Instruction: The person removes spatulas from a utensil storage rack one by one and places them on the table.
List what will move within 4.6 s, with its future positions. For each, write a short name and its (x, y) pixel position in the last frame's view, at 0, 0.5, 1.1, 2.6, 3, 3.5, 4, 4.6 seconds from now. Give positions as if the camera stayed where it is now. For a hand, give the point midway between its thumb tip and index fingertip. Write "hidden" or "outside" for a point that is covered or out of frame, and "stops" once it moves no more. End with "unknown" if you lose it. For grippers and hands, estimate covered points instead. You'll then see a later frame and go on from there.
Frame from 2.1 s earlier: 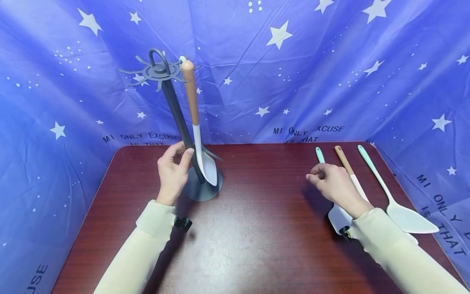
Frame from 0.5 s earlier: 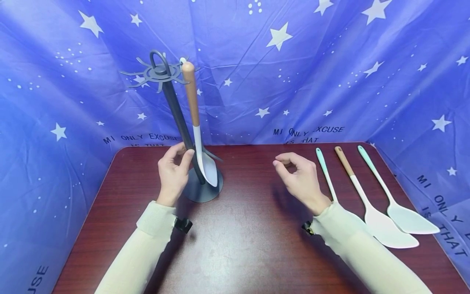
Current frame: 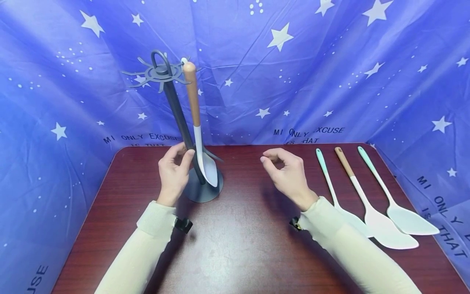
right hand: (270, 158) (257, 156) (245, 156) (209, 151) (204, 149) (201, 151) stops

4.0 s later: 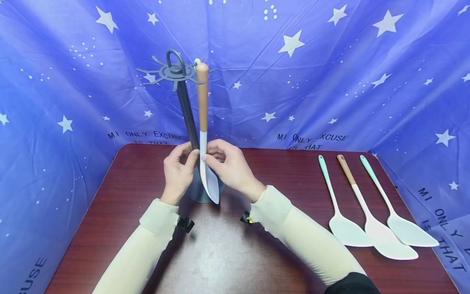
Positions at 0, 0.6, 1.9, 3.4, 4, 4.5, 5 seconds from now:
white spatula with wooden handle: (203, 140) (203, 142) (214, 137) (250, 142) (261, 144) (272, 145) (284, 145)
right hand: (208, 153) (208, 154) (217, 148) (252, 153) (263, 154) (274, 155) (286, 156)

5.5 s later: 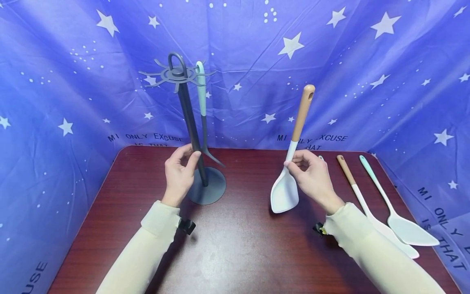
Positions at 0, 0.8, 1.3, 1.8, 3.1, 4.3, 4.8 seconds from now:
white spatula with wooden handle: (292, 150) (302, 158) (305, 164) (307, 168) (309, 176) (305, 179) (305, 181)
right hand: (293, 161) (305, 168) (310, 174) (311, 179) (315, 186) (312, 188) (313, 190)

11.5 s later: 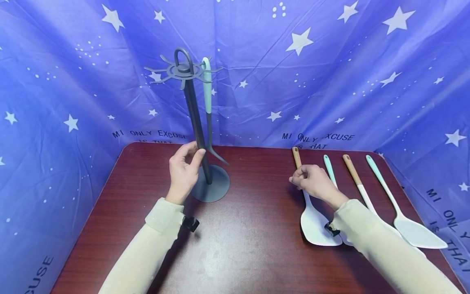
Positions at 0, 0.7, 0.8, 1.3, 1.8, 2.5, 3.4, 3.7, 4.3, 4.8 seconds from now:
gray spatula with mint handle: (209, 123) (209, 123) (209, 123) (209, 123) (209, 123) (209, 123) (209, 123) (209, 124) (213, 128) (215, 132)
right hand: (299, 181) (279, 181) (278, 181) (269, 178) (259, 171) (238, 156) (218, 136) (216, 137) (216, 139) (218, 143)

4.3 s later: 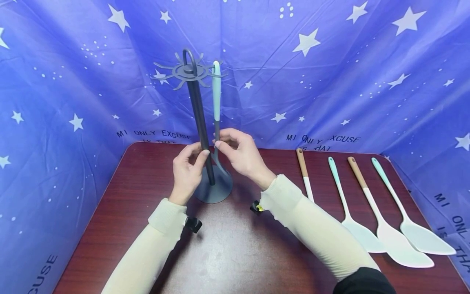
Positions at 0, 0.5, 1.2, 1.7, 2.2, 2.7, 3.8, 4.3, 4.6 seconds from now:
gray spatula with mint handle: (217, 129) (219, 133) (222, 132) (224, 129) (226, 129) (232, 131) (246, 139) (250, 143) (254, 146)
right hand: (220, 140) (222, 144) (224, 143) (226, 141) (228, 140) (234, 142) (249, 151) (253, 155) (257, 158)

